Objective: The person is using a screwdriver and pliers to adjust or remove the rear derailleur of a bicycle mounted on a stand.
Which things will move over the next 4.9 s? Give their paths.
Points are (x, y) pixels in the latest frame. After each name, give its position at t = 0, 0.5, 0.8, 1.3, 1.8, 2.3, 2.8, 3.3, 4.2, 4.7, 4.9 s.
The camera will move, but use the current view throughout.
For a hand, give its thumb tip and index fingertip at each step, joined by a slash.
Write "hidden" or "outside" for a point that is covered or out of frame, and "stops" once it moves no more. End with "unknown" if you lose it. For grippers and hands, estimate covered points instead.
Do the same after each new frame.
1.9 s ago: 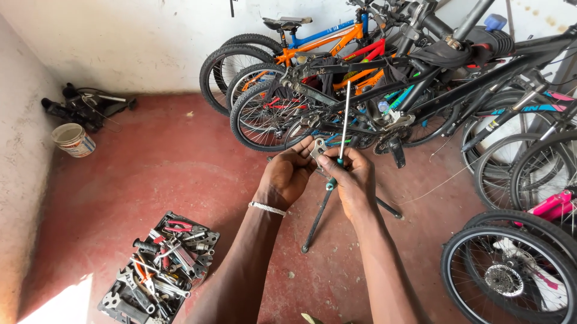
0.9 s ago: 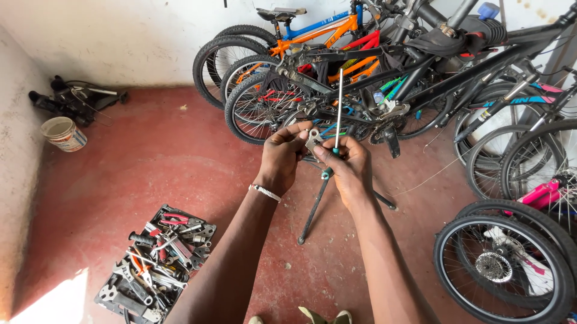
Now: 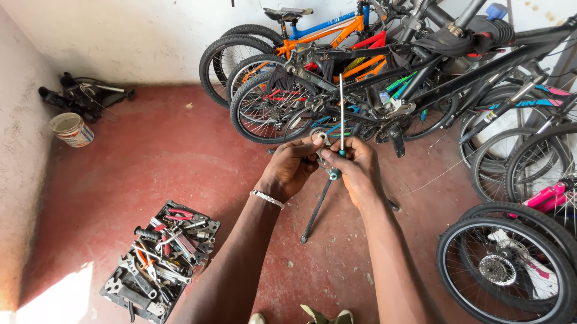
green T-handle hex wrench: (343, 134) (338, 135) (349, 150) (322, 153) (349, 147) (362, 147) (348, 157) (352, 157) (344, 159) (337, 163) (342, 159)
small silver derailleur hanger: (321, 143) (319, 147) (325, 132) (325, 135) (320, 140) (323, 145) (325, 146) stops
left hand: (320, 139)/(322, 139) (315, 133)/(316, 138) (311, 128)/(316, 128) (310, 134)/(320, 127) (317, 129)/(316, 132) (326, 135)/(328, 133) (327, 139)/(329, 137) (330, 151)/(329, 140) (326, 154)/(329, 146) (331, 154)/(333, 150) (331, 153)/(334, 147)
right hand: (321, 153)/(332, 151) (317, 151)/(327, 149) (312, 149)/(317, 145) (305, 159)/(307, 156) (324, 138)/(328, 133) (329, 137)/(334, 132) (331, 144)/(336, 136) (334, 146)/(337, 141) stops

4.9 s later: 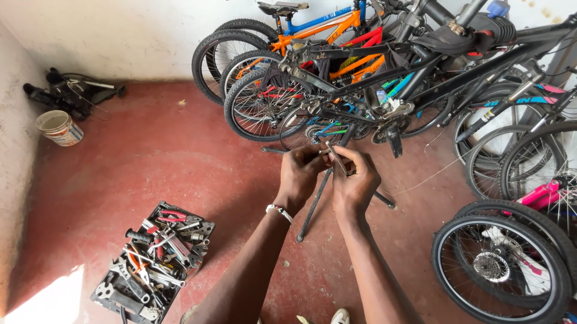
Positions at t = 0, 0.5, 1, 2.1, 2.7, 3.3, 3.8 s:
green T-handle hex wrench: (340, 164) (340, 158) (337, 162) (345, 173) (351, 177) (361, 167) (350, 183)
small silver derailleur hanger: (324, 152) (323, 148) (327, 149) (347, 157) (347, 159) (343, 168) (332, 188)
left hand: (328, 157)/(331, 151) (328, 152)/(329, 142) (331, 155)/(332, 146) (352, 162)/(354, 153) (352, 165)/(354, 161) (350, 167)/(347, 162) (336, 184)/(334, 182)
right hand: (330, 154)/(335, 147) (330, 145)/(335, 141) (331, 148)/(336, 144) (351, 155)/(354, 152) (351, 157)/(358, 159) (351, 162)/(355, 158) (337, 182)/(338, 180)

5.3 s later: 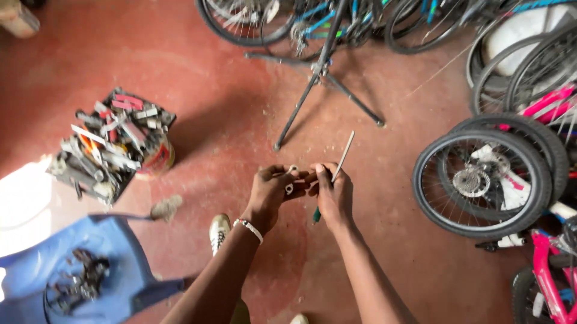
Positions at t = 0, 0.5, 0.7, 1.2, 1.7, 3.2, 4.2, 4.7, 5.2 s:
green T-handle hex wrench: (335, 175) (309, 225) (298, 227) (287, 225) (291, 214) outside outside outside outside
small silver derailleur hanger: (291, 179) (274, 237) (269, 233) (273, 226) (271, 221) outside outside outside outside
left hand: (295, 172)/(294, 173) (275, 231)/(274, 231) (269, 230)/(268, 229) (271, 225)/(271, 224) (273, 216)/(273, 215) outside outside outside outside
right hand: (319, 168)/(310, 170) (299, 225)/(294, 226) (289, 229)/(285, 229) (282, 229)/(282, 226) (281, 219)/(281, 217) outside outside outside outside

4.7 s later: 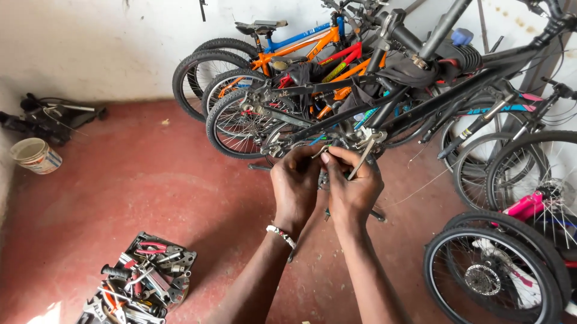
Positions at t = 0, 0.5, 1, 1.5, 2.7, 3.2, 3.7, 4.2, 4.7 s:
green T-handle hex wrench: (354, 171) (341, 174) (346, 175) (348, 175) (351, 180) (352, 175) (349, 174) (340, 176) (347, 176)
left hand: (322, 158)/(323, 150) (318, 160)/(324, 148) (321, 167)/(328, 152) (307, 147)/(318, 151) (315, 151)/(323, 151) (319, 157)/(327, 158) (313, 144)/(322, 145) stops

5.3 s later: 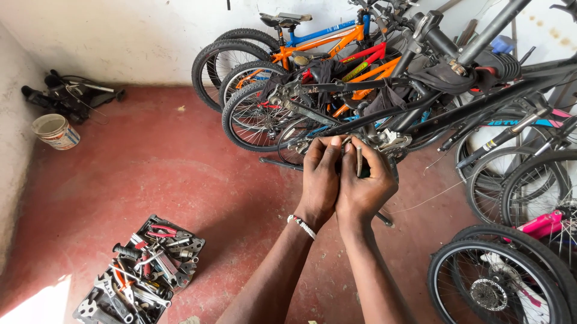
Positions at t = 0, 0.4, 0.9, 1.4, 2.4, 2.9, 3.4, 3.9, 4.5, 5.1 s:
green T-handle hex wrench: (359, 168) (362, 166) (350, 154) (350, 163) (355, 162) (351, 162) (354, 165) (348, 171) (353, 185) (349, 185)
small silver derailleur hanger: (345, 141) (347, 136) (337, 133) (339, 140) hidden hidden hidden (331, 166) (333, 169) hidden
left hand: (335, 140)/(345, 144) (335, 136)/(346, 140) (329, 132)/(343, 139) (329, 132)/(342, 141) (334, 137)/(343, 144) (331, 141)/(339, 148) (328, 155)/(336, 161) (323, 161)/(330, 166) (324, 164)/(333, 168) (336, 166)/(342, 169)
right hand: (349, 144)/(353, 138) (349, 139)/(352, 136) (344, 132)/(350, 143) (337, 142)/(346, 142) (350, 138)/(355, 144) (341, 143)/(349, 146) (342, 153)/(348, 162) (337, 159)/(340, 170) (332, 167)/(336, 171) (340, 168)/(342, 176)

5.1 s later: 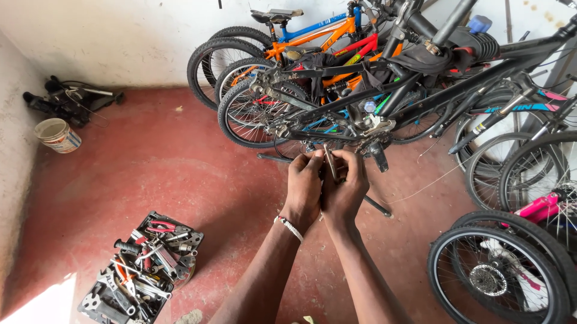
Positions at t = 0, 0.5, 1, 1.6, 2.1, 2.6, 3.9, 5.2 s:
green T-handle hex wrench: (333, 169) (345, 170) (356, 178) (360, 172) (359, 166) (357, 171) outside (236, 311)
small silver derailleur hanger: hidden hidden hidden hidden (336, 174) (315, 188) outside hidden
left hand: (320, 151)/(327, 154) (333, 157)/(339, 160) (342, 164)/(347, 167) (343, 168)/(346, 167) (347, 173)/(349, 169) (322, 190)/(322, 175) outside outside/(208, 318)
right hand: (324, 153)/(326, 162) (335, 157)/(337, 169) (346, 167)/(345, 182) (349, 164)/(350, 186) (359, 172)/(354, 177) (344, 179)/(338, 192) outside outside/(221, 323)

